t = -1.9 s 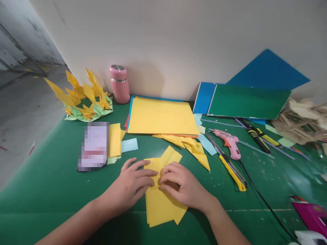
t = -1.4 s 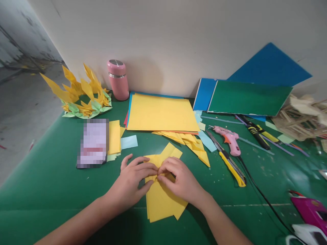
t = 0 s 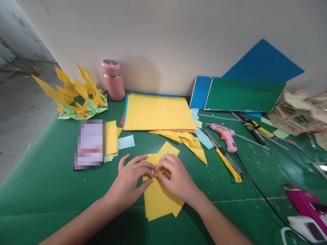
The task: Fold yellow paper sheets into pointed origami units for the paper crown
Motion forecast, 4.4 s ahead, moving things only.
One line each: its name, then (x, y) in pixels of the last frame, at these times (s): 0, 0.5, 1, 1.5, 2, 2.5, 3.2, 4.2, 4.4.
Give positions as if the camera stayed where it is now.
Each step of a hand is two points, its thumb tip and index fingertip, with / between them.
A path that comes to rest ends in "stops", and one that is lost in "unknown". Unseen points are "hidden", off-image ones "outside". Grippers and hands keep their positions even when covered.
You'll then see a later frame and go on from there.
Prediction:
folded yellow paper strip: (162, 159) (161, 162) (159, 164) (155, 165) (155, 167) (155, 171) (158, 175) stops
left hand: (148, 176)/(151, 181) (147, 177)/(150, 183) (143, 185)/(158, 189) (151, 195)/(163, 194) (157, 199)/(166, 195) (159, 196)/(167, 189) (155, 180)/(156, 164) (151, 174)/(152, 161) (151, 174)/(152, 161)
right hand: (157, 172)/(157, 175) (164, 166)/(165, 168) (182, 153)/(172, 148) (165, 164)/(161, 148) (162, 154)/(158, 147) (156, 152)/(154, 151) (156, 153)/(151, 156) stops

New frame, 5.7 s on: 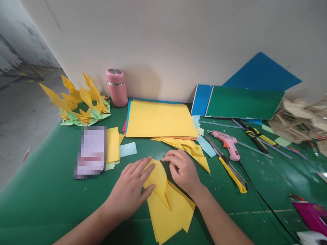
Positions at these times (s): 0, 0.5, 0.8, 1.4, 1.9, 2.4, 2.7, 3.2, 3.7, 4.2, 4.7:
folded yellow paper strip: (160, 184) (160, 185) (161, 185) (157, 182) (155, 186) (155, 170) (157, 158) stops
left hand: (154, 182)/(156, 166) (154, 183)/(154, 165) (155, 184)/(154, 165) (150, 175)/(147, 164) (144, 166)/(145, 169) (144, 165)/(142, 169) (144, 171)/(147, 173) (144, 177)/(154, 177) (146, 176)/(152, 179) (148, 174)/(150, 179) (150, 181)/(154, 183)
right hand: (172, 160)/(161, 162) (159, 163)/(157, 163) (159, 165)/(157, 164) (161, 163)/(155, 161) (158, 166)/(154, 167) (151, 176)/(144, 181) (163, 168)/(156, 178) (161, 175)/(156, 180) (154, 174)/(156, 181) (157, 174)/(158, 178) (159, 172)/(157, 172)

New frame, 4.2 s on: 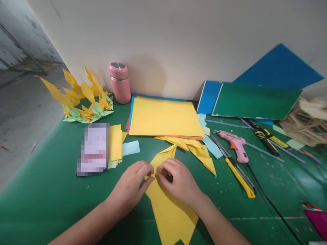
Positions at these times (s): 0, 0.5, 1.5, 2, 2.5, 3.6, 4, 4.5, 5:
folded yellow paper strip: (163, 159) (162, 159) (165, 169) (169, 184) (165, 193) stops
left hand: (151, 174)/(153, 179) (153, 181)/(156, 183) (152, 182)/(158, 176) (153, 184)/(158, 178) (149, 183)/(158, 175) (150, 182)/(160, 173) (149, 182)/(159, 173) (148, 181)/(158, 171) (148, 180)/(157, 174)
right hand: (160, 174)/(161, 179) (162, 172)/(161, 173) (174, 158)/(167, 150) (176, 176)/(175, 181) (162, 169)/(160, 169) (160, 173)/(159, 174) (161, 172)/(156, 176) (159, 175)/(156, 179) (157, 178)/(156, 180)

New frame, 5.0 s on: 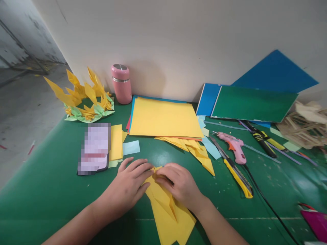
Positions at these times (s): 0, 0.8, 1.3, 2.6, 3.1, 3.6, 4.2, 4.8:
folded yellow paper strip: (163, 194) (163, 193) (163, 194) (162, 194) (162, 193) (161, 180) (161, 170) (162, 169)
small stack of yellow paper rectangles: (172, 221) (172, 221) (172, 221) (172, 221) (172, 221) (168, 186) stops
left hand: (148, 179)/(157, 173) (147, 180)/(156, 173) (148, 179)/(156, 174) (147, 178)/(158, 173) (148, 179)/(159, 174) (152, 179)/(147, 178) (148, 181)/(149, 189) (146, 180)/(154, 180)
right hand: (157, 177)/(156, 179) (158, 177)/(156, 179) (159, 175)/(157, 180) (168, 173)/(161, 175) (171, 175)/(163, 175) (158, 193)/(155, 182) (159, 187)/(155, 187) (155, 183)/(157, 188)

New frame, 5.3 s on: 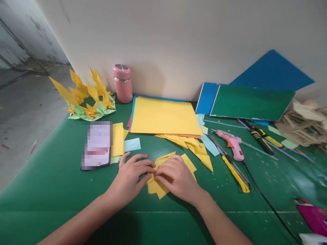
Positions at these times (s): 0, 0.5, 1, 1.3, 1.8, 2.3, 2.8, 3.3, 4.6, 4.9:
folded yellow paper strip: (161, 165) (162, 164) (162, 164) (162, 164) (164, 167) (163, 168) (164, 171) (164, 178) (166, 188) (166, 189)
left hand: (148, 172)/(155, 175) (147, 176)/(155, 174) (147, 177)/(154, 174) (145, 177)/(155, 176) (146, 176)/(154, 183) (144, 177)/(152, 177) (145, 175)/(151, 178) (147, 171)/(152, 175) (156, 175)/(156, 179) (155, 176)/(157, 177)
right hand: (155, 174)/(156, 179) (156, 173)/(156, 177) (156, 172)/(157, 175) (156, 171)/(157, 173) (163, 169)/(164, 167) (172, 159)/(164, 154) (168, 164)/(163, 160) (163, 168)/(162, 170) (163, 173)/(162, 175) (164, 173)/(162, 177)

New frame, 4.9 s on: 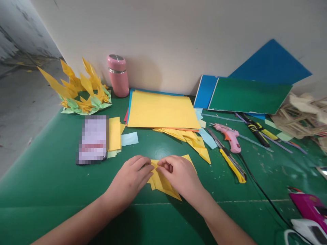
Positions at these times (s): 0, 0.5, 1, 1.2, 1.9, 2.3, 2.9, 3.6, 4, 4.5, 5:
left hand: (153, 169)/(155, 171) (151, 167)/(153, 168) (148, 165)/(151, 170) (146, 166)/(149, 170) (148, 166)/(148, 164) (148, 166)/(149, 168) (148, 167)/(150, 168) (151, 170)/(151, 171) (149, 170)/(150, 172) (145, 173)/(155, 169) (148, 172)/(156, 174)
right hand: (161, 166)/(160, 170) (158, 165)/(156, 169) (157, 165)/(155, 174) (156, 165)/(153, 173) (157, 167)/(153, 170) (156, 168)/(153, 171) (156, 168)/(156, 176) (161, 172)/(160, 176) (168, 174)/(165, 178) (171, 175)/(164, 179) (170, 176)/(165, 178)

